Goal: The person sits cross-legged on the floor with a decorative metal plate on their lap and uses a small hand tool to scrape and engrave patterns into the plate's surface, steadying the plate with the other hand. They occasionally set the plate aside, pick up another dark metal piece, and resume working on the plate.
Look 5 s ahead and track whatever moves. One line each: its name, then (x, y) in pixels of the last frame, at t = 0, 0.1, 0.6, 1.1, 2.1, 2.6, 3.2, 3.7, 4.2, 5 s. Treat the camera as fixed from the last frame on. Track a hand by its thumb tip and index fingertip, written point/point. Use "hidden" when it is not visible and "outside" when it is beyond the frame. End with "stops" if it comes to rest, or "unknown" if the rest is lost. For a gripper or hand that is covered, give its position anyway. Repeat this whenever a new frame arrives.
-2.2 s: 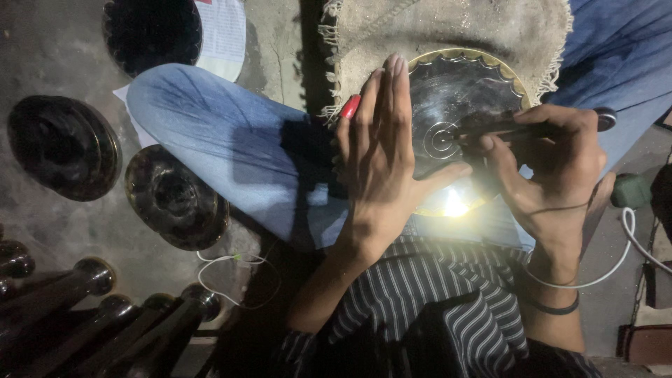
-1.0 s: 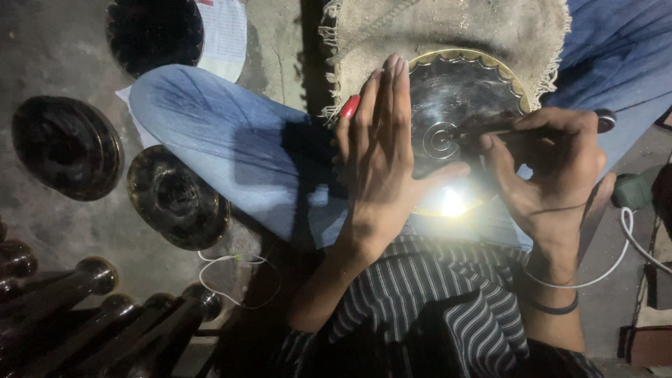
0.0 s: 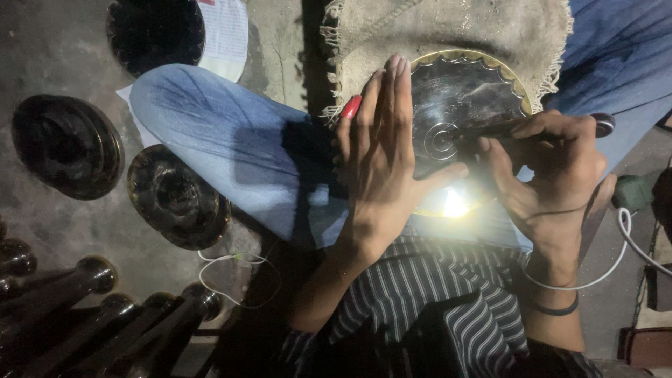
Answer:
dark metal engraving divider: (530, 130) (530, 131) (530, 131) (527, 133) (496, 144) (501, 126) (482, 114) (481, 115) (479, 122) (475, 121)
left hand: (475, 175)/(401, 75) (472, 177)/(400, 75) (474, 177)/(400, 74) (476, 171)/(399, 75) (436, 137)/(477, 111) (447, 142)/(455, 122) (380, 100)/(375, 77) (386, 92)/(371, 65) (405, 82)/(391, 65) (385, 109)/(367, 114)
right hand: (486, 142)/(531, 125) (485, 143)/(530, 127) (486, 145)/(532, 131) (484, 145)/(528, 133) (464, 176)/(502, 133) (491, 156)/(522, 120) (521, 125)/(466, 117) (508, 115)/(496, 95) (510, 130)/(479, 90) (489, 135)/(464, 94)

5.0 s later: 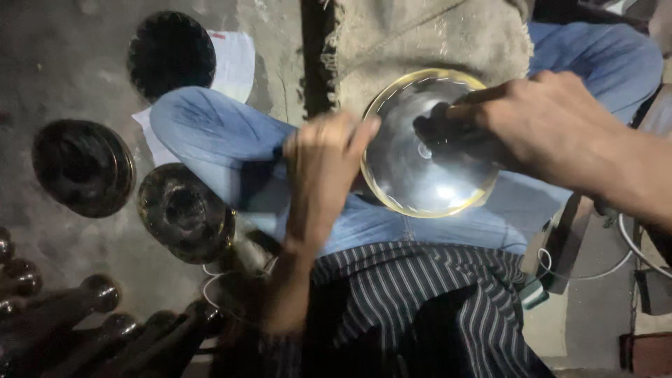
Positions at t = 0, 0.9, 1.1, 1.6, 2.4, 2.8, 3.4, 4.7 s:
black brass-rimmed metal plate: (430, 143) (430, 143) (430, 143) (430, 143) (434, 141) (433, 143) (40, 138) (73, 161)
dark metal engraving divider: (462, 134) (457, 132) (456, 131) (456, 132) (461, 138) (562, 89) (552, 95) (545, 95)
left hand: (379, 125)/(363, 130) (375, 140)/(359, 149) (376, 122)/(355, 136) (375, 132)/(356, 140) (405, 199)/(400, 214) (386, 195)/(383, 189) (52, 184)/(46, 190) (159, 208)/(141, 196)
right hand: (475, 147)/(451, 112) (468, 146)/(449, 112) (465, 147)/(446, 111) (464, 144)/(445, 109) (478, 158)/(457, 118) (536, 96)/(544, 88) (564, 84)/(557, 87) (553, 86)/(550, 89)

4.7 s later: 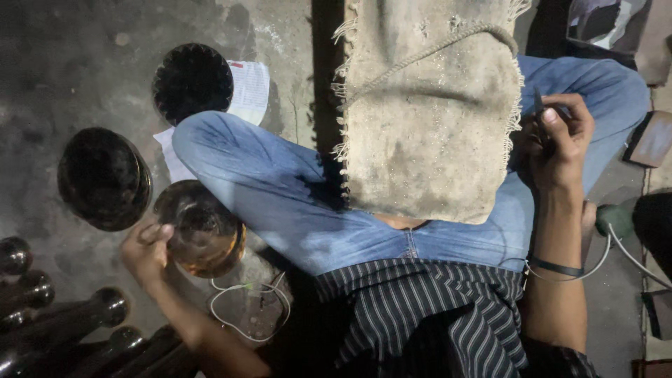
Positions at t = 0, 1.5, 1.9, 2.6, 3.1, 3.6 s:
black brass-rimmed metal plate: (197, 225) (432, 170) (431, 170) stops
dark metal engraving divider: (542, 120) (515, 158) (518, 155) (509, 155) (515, 157) (502, 163)
left hand: (170, 223)/(154, 212) (442, 183)/(402, 118) (450, 187)/(411, 119) (412, 152)/(408, 111) (425, 157)/(409, 112) (417, 158)/(414, 120)
right hand: (549, 112)/(547, 114) (514, 163)/(518, 142) (517, 157)/(524, 136) (511, 159)/(511, 142) (519, 159)/(519, 140) (504, 170)/(513, 154)

